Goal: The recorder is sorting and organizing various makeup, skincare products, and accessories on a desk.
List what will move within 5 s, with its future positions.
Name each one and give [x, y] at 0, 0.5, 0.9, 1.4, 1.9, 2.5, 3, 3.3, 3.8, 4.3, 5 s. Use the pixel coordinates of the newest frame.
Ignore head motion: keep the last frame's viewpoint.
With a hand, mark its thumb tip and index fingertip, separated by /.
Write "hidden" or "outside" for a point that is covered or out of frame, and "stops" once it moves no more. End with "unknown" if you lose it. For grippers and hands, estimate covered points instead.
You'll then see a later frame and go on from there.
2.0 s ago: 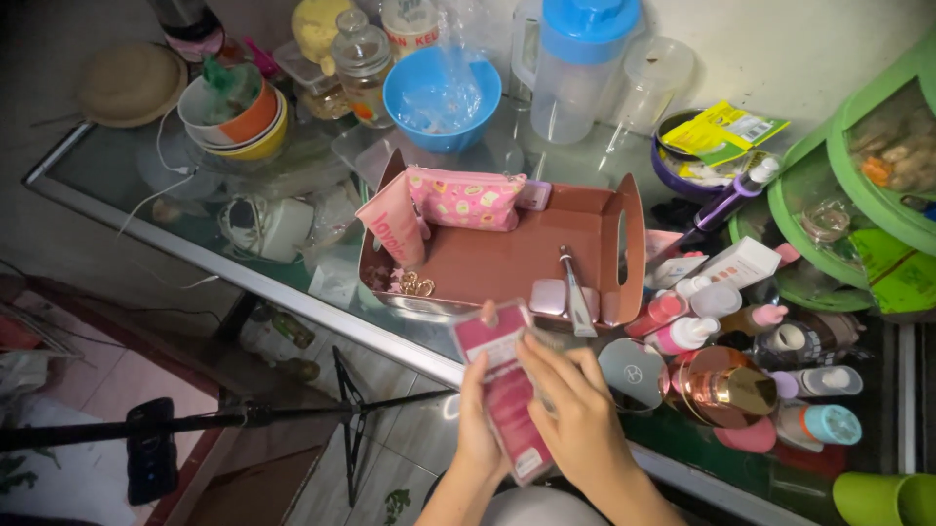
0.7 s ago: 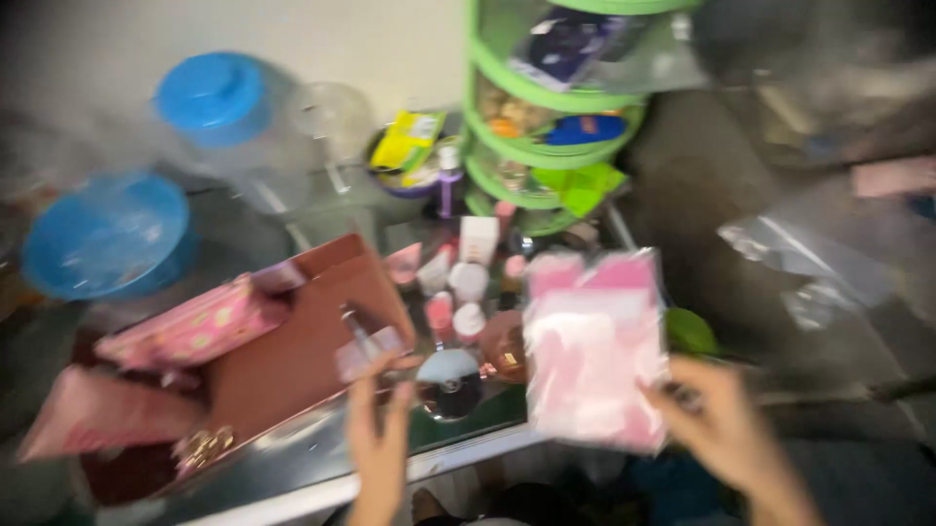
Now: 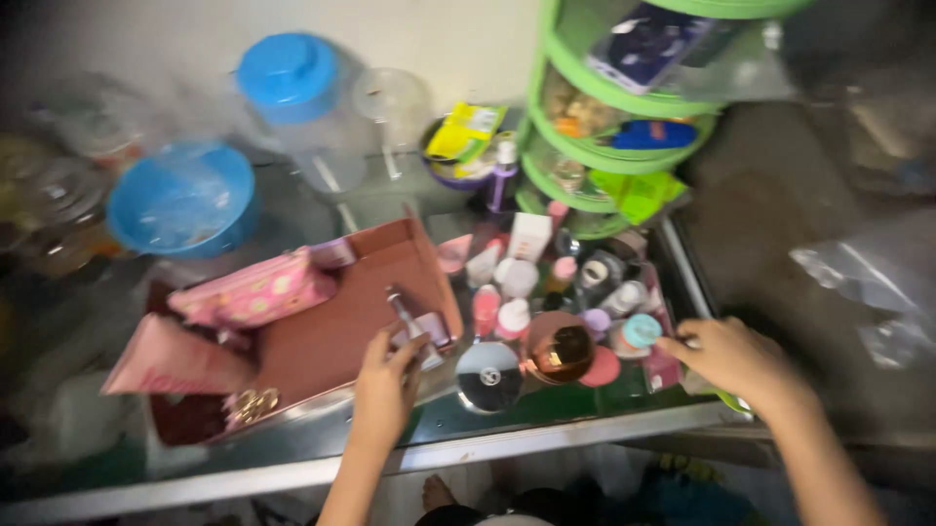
pink flat plastic packet: [661, 351] [635, 373] stops
beige wiping cloth: [708, 377] [750, 340] [467, 387] [424, 438] [425, 429] [418, 509] [435, 473] [430, 494] [450, 468] [481, 346] [440, 455]
silver cosmetic tube: [409, 324] [339, 358] [387, 421] [403, 399] [391, 416] [415, 409] [417, 419] [425, 414] [423, 421] [443, 448] [446, 436]
left hand: [417, 362]/[422, 333] [318, 359]/[316, 342] [337, 421]/[359, 402] [396, 474]/[370, 443] [394, 479]/[397, 437] [396, 498]/[411, 451] [396, 509]/[414, 458] [408, 508]/[420, 460] [410, 506]/[419, 458] [392, 494]/[424, 464] [438, 496]/[430, 471]
right hand: [660, 345]/[682, 340] [733, 307]/[716, 298] [485, 360]/[464, 329] [407, 428]/[402, 400] [446, 395]/[426, 366] [431, 482]/[387, 485] [446, 468]/[413, 470] [448, 490]/[411, 483] [453, 459]/[427, 455] [473, 339]/[447, 315] [448, 467]/[409, 461]

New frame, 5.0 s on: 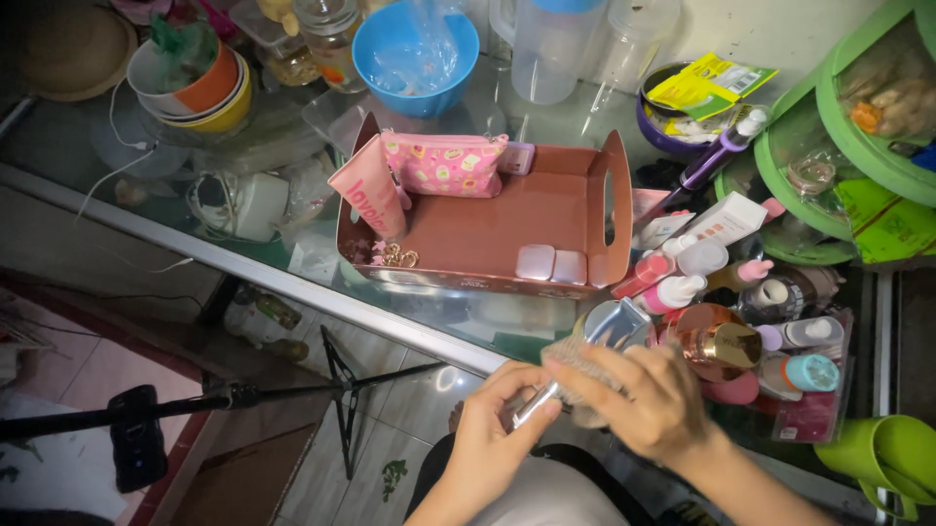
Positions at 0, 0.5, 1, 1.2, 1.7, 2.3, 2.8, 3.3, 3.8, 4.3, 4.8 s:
beige wiping cloth: [585, 373] [575, 379] [672, 360] [597, 410] [577, 331] [579, 364] [612, 319] [601, 366] [608, 352] [622, 356] [645, 366]
silver cosmetic tube: [582, 362] [575, 357] [532, 371] [521, 367] [551, 365] [552, 364] [565, 351] [567, 340] [571, 344] [565, 352] [565, 368]
left hand: [558, 407]/[557, 382] [545, 402]/[548, 381] [516, 391]/[512, 347] [506, 363]/[480, 301] [545, 344]/[571, 320] [567, 362]/[574, 309] [578, 387]/[577, 320] [563, 366]/[574, 310] [563, 369]/[586, 325] [561, 375]/[581, 332] [552, 392]/[579, 345]
right hand: [583, 387]/[558, 360] [581, 393]/[557, 363] [682, 317]/[663, 282] [593, 379]/[570, 352] [594, 339]/[574, 313] [594, 362]/[568, 339] [617, 341]/[594, 318] [599, 363]/[583, 345] [607, 352]/[591, 330] [613, 338]/[596, 299] [628, 317]/[595, 327]

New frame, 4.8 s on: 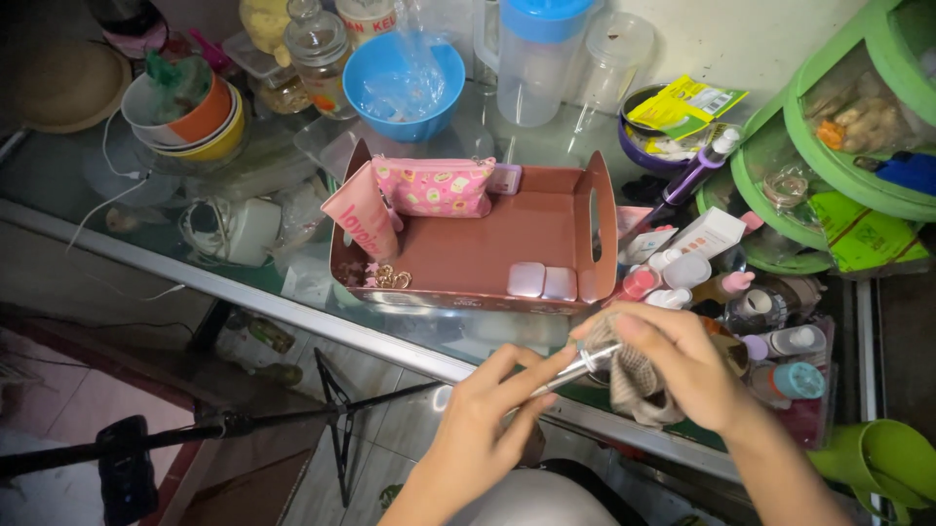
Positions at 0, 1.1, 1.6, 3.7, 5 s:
beige wiping cloth: [636, 373] [780, 419] [797, 467] [712, 355] [481, 370]
silver cosmetic tube: [559, 377] [751, 360] [732, 132] hidden hidden
left hand: [547, 402]/[572, 354] [699, 355]/[694, 339] [706, 130]/[719, 120] [513, 253]/[539, 269] [440, 323]/[484, 328]
right hand: [618, 325]/[587, 336] [816, 397]/[826, 390] [818, 446]/[818, 446] [674, 413]/[674, 376] [499, 391]/[469, 336]

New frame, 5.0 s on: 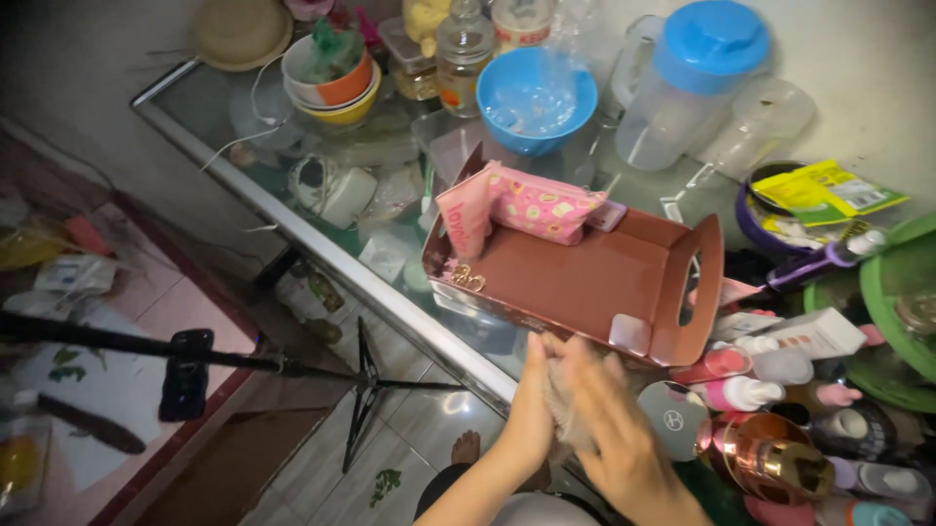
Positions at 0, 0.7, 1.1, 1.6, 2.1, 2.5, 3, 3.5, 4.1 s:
beige wiping cloth: [567, 402] [653, 384] [650, 380] [643, 376] [643, 382] [659, 386] [662, 386] [648, 456] [634, 385]
small square lilac compact: hidden [612, 379] [627, 388] [626, 386] [626, 383] [625, 381] [633, 370] [607, 359] hidden
left hand: [531, 340]/[571, 359] [562, 352]/[615, 364] [622, 385]/[640, 390] [587, 361]/[618, 371] [586, 363]/[622, 369] [627, 373]/[637, 383] [617, 358]/[622, 363] [582, 333]/[594, 336] [595, 336]/[652, 349]
right hand: [577, 429]/[569, 366] [639, 417]/[663, 364] [657, 377]/[652, 353] [639, 395]/[644, 357] [628, 392]/[636, 355] [659, 373]/[651, 360] [636, 390]/[656, 352] [659, 448]/[652, 421] [629, 397]/[625, 375]

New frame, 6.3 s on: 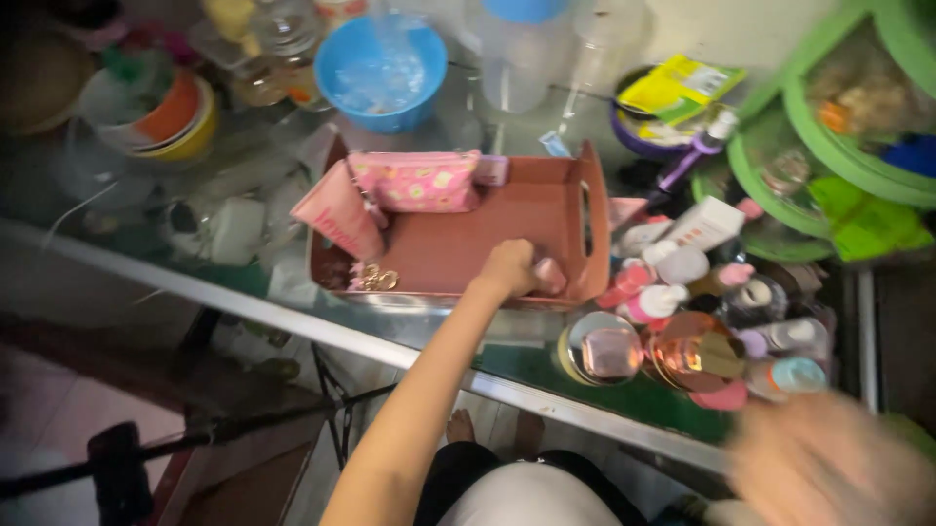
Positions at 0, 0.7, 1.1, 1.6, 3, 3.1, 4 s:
beige wiping cloth: hidden [506, 341] [522, 402] [554, 382] [565, 360] [527, 376] [599, 403]
small square lilac compact: [544, 273] [534, 312] [525, 346] [514, 352] stops
left hand: [545, 284]/[529, 264] [483, 318]/[527, 315] [481, 317]/[529, 322] [466, 315]/[521, 326] [478, 320]/[524, 317] [478, 320]/[524, 311] [467, 326]/[524, 308]

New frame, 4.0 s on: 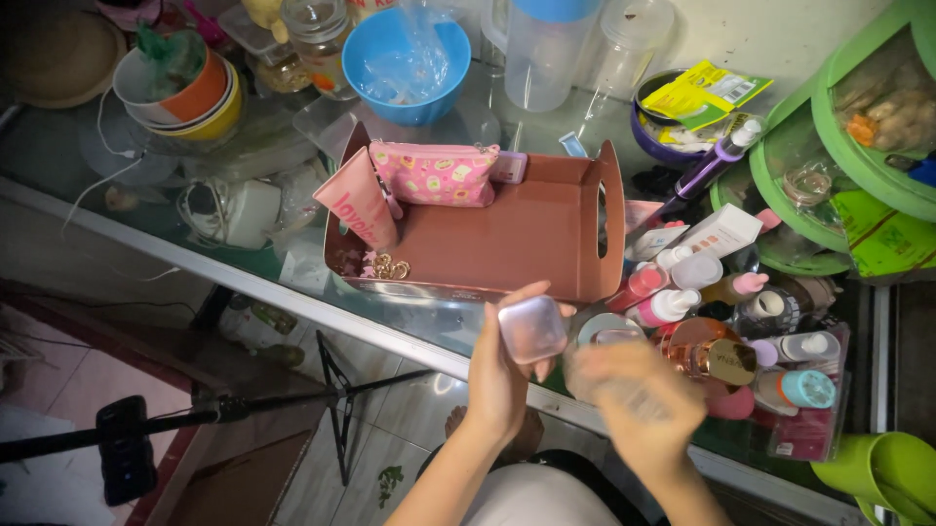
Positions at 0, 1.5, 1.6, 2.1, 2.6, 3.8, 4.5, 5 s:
beige wiping cloth: [614, 383] [603, 291] [592, 286] [588, 298] [601, 296] [605, 320] [585, 325] [571, 275]
small square lilac compact: [532, 329] [545, 288] [546, 287] [545, 274] [546, 281] [537, 270] [530, 274] [529, 286]
left hand: [485, 304]/[541, 290] [533, 281]/[545, 271] [541, 282]/[548, 273] [546, 278]/[548, 262] [550, 289]/[547, 272] [529, 284]/[528, 260] [537, 287]/[527, 265] [539, 297]/[526, 279]
right hand: [591, 373]/[592, 365] [584, 265]/[590, 253] [578, 260]/[580, 244] [583, 253]/[569, 238] [560, 275]/[554, 259] [563, 260]/[541, 260] [566, 249]/[557, 259] [551, 267]/[576, 268]

